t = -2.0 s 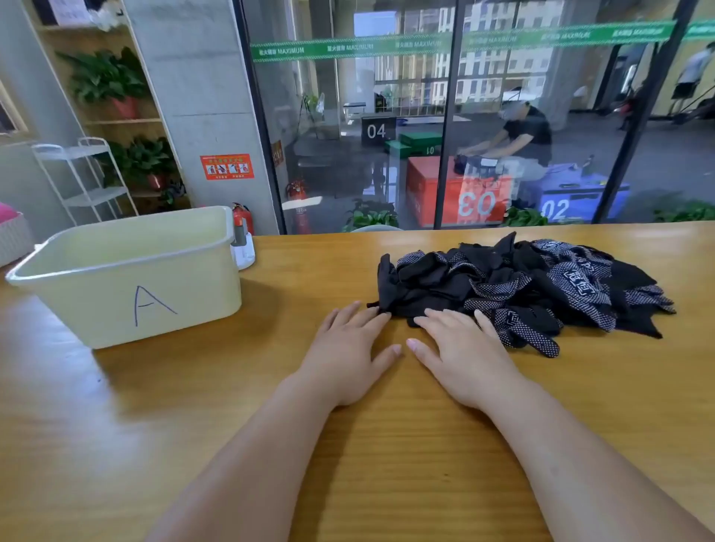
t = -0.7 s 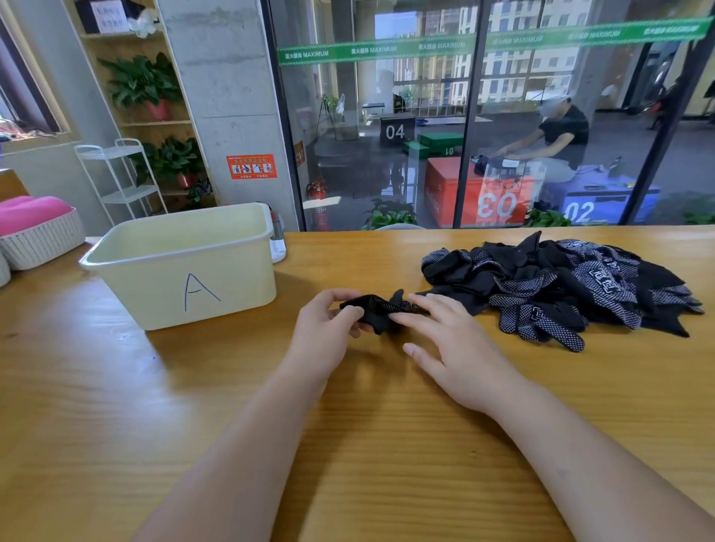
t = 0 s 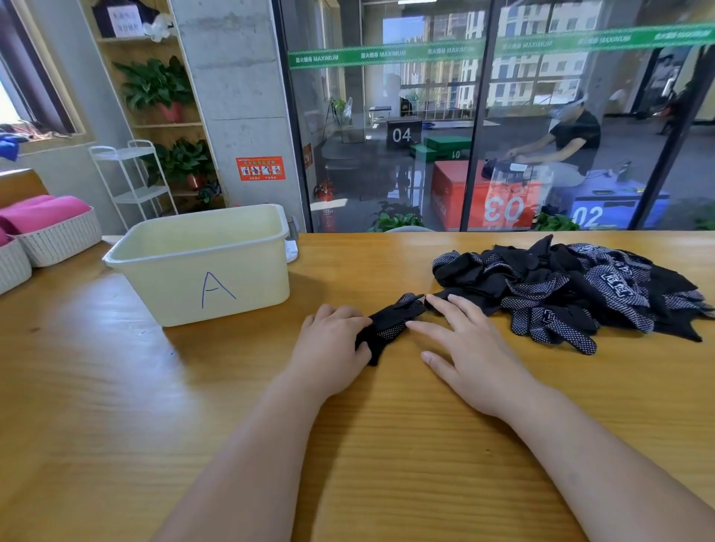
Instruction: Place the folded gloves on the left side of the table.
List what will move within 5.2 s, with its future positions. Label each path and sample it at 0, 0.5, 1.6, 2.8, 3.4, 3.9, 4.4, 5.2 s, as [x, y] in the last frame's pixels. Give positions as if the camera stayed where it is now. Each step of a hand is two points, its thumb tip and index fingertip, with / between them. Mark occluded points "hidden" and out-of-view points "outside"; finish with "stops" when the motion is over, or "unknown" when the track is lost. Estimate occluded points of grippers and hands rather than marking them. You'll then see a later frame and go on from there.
black dotted work glove: [387, 324] [382, 329] [417, 252] [451, 393] [465, 393] stops
black dotted work glove: [471, 296] [471, 296] [471, 296] [471, 296] [471, 296] [471, 296] [434, 314] [403, 312]
left hand: [365, 336]/[372, 313] [370, 332]/[364, 303] [331, 301]/[334, 294] [431, 392]/[427, 357] [439, 361]/[431, 341] [420, 335]/[412, 315] [396, 329]/[392, 310] [386, 324]/[376, 298]
right hand: [424, 349]/[410, 318] [398, 364]/[381, 346] [445, 207]/[438, 209] [450, 383]/[447, 364] [459, 330]/[468, 304] [440, 334]/[439, 316] [465, 339]/[446, 317] [459, 340]/[445, 321]

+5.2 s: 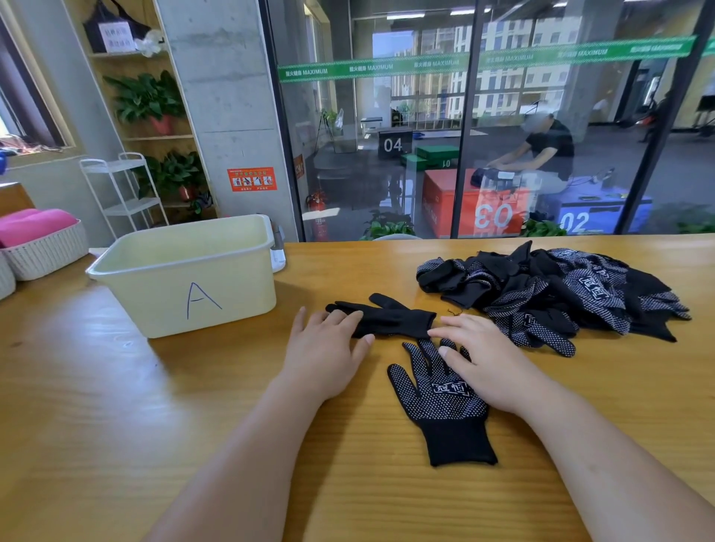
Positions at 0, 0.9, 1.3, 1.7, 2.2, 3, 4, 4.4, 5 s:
black dotted work glove: [385, 318] [388, 268] [388, 256] [391, 306] [386, 302] stops
black dotted work glove: [538, 329] [538, 329] [538, 329] [538, 329] [538, 329] [511, 325] [496, 342] [488, 314] [438, 324]
left hand: [370, 330]/[361, 305] [357, 307]/[340, 275] [363, 311]/[346, 280] [384, 330]/[374, 297] [387, 336]/[378, 302] [433, 351]/[427, 307] [474, 352]/[465, 324] [491, 346]/[466, 297] [429, 319]/[414, 303]
right hand: [441, 345]/[429, 327] [408, 223]/[392, 223] [389, 305]/[378, 295] [408, 342]/[385, 333] [456, 334]/[440, 315] [520, 323]/[522, 292] [505, 351]/[512, 350] [510, 302]/[506, 303] [491, 336]/[476, 326]

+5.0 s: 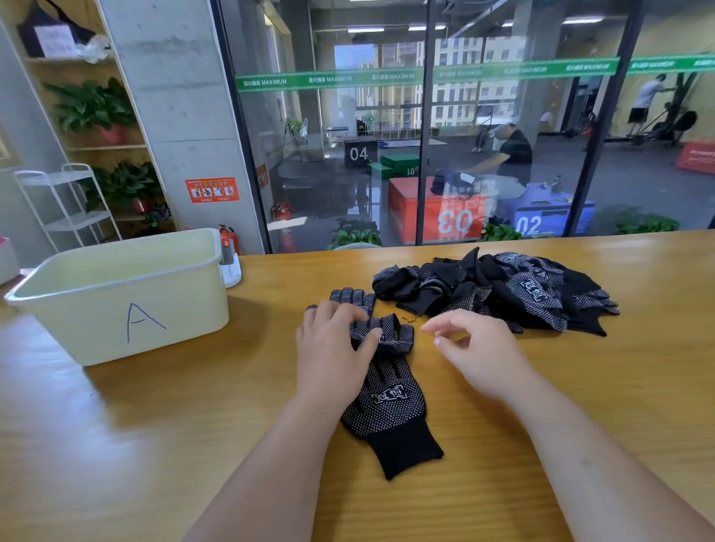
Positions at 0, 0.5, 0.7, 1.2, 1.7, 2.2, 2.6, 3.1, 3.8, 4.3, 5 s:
black dotted work glove: [387, 405] [383, 404] [395, 398] [394, 422] [366, 471] outside stops
black dotted work glove: [385, 334] [376, 335] [360, 344] [306, 395] [304, 427] [298, 434] [298, 434] [298, 434] [281, 437] [287, 428] [407, 385]
left hand: [379, 328]/[365, 313] [364, 330]/[364, 330] [337, 324]/[337, 328] [327, 426]/[312, 398] [328, 431]/[327, 383] [350, 427]/[338, 373] [347, 408]/[329, 363] [312, 409]/[296, 365] [301, 454]/[293, 439] [297, 397]/[291, 404] [345, 407]/[343, 391]
right hand: [439, 342]/[424, 333] [402, 403]/[400, 379] [412, 394]/[413, 372] [401, 384]/[390, 375] [380, 419]/[375, 379] [362, 434]/[361, 377] [357, 413]/[372, 361] [377, 417]/[382, 366] [405, 418]/[402, 413] [383, 399]/[379, 398] [454, 335]/[446, 337]

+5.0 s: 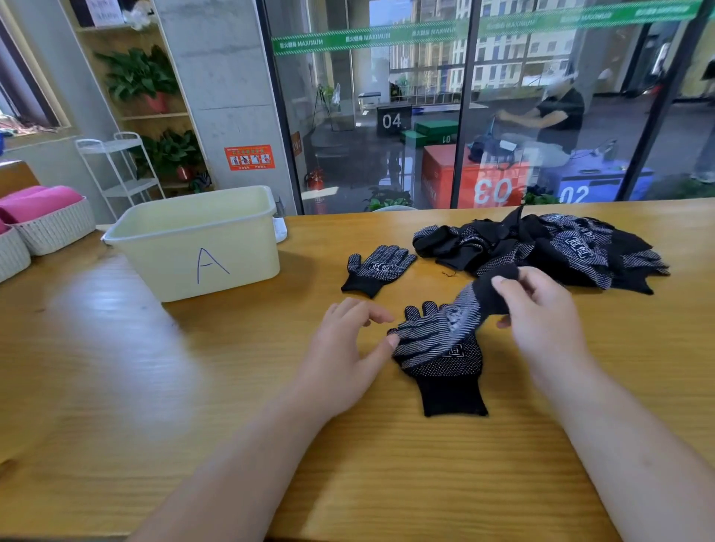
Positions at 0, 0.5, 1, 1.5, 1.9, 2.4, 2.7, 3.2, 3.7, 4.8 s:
black dotted work glove: [452, 320] [483, 311] [446, 313] [416, 320] [415, 310] [411, 333] [411, 343] [415, 344] [421, 343] [408, 349]
left hand: [394, 337]/[392, 324] [418, 375]/[403, 346] [405, 375]/[387, 337] [407, 382]/[385, 325] [413, 394]/[378, 301] [413, 398]/[374, 297] [418, 397]/[375, 297] [418, 403]/[377, 299] [414, 380]/[401, 341] [418, 387]/[389, 315]
right hand: [498, 279]/[490, 281] [518, 266]/[515, 251] [448, 243]/[444, 233] [422, 359]/[415, 350] [436, 328]/[432, 321] [432, 365]/[425, 357] [426, 377]/[422, 371] [434, 388]/[428, 384] [437, 371]/[428, 371] [382, 324]/[404, 289]

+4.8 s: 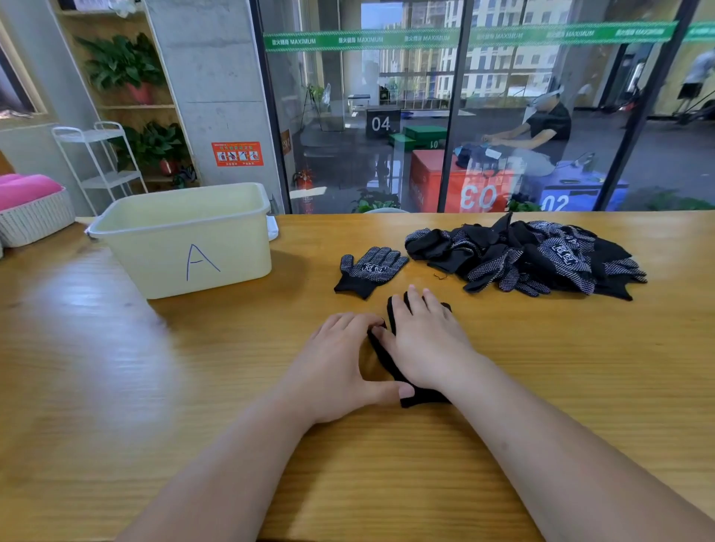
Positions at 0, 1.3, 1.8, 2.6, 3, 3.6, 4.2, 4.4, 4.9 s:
black dotted work glove: [400, 352] [400, 352] [400, 352] [411, 347] stops
left hand: [413, 387]/[384, 316] [397, 369]/[386, 335] [395, 372]/[382, 324] [401, 394]/[393, 382] [400, 381]/[393, 378] [391, 367]/[389, 359] [393, 359]/[380, 343] [393, 359]/[393, 348] [398, 365]/[396, 346]
right hand: [376, 324]/[397, 291] [399, 353]/[410, 315] [429, 375]/[421, 327] [428, 406]/[424, 382] [426, 388]/[424, 374] [423, 387]/[426, 362] [427, 356]/[436, 334] [427, 360]/[427, 349] [426, 379]/[422, 349]

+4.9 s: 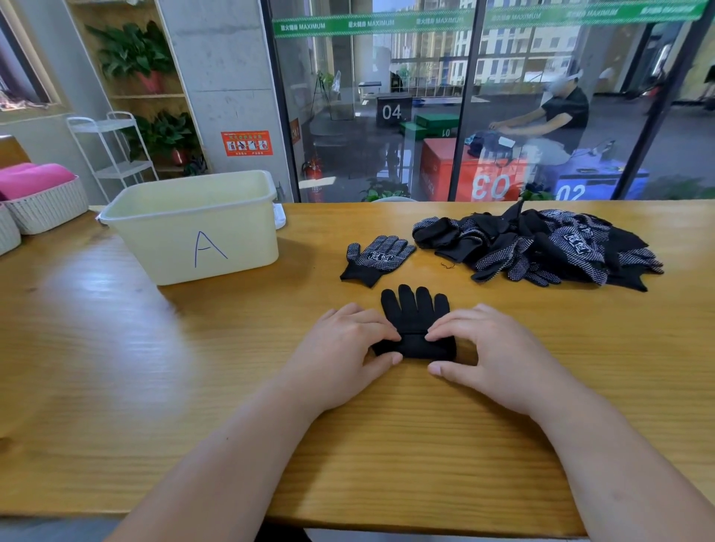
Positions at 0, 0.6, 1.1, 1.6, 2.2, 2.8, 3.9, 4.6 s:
black dotted work glove: [416, 329] [416, 329] [414, 328] [414, 326] [414, 327] [425, 326] [413, 334] [400, 346]
left hand: [402, 352]/[401, 334] [394, 330]/[396, 307] [387, 328]/[397, 327] [397, 340]/[402, 309] [387, 309]/[384, 298] [418, 348]/[414, 310] [393, 335]/[394, 312] [384, 326]/[384, 294]
right hand: [430, 367]/[426, 337] [437, 327]/[436, 308] [444, 330]/[427, 330] [433, 348]/[424, 315] [442, 323]/[441, 302] [454, 331]/[437, 316] [439, 323]/[423, 326] [415, 339]/[405, 325]

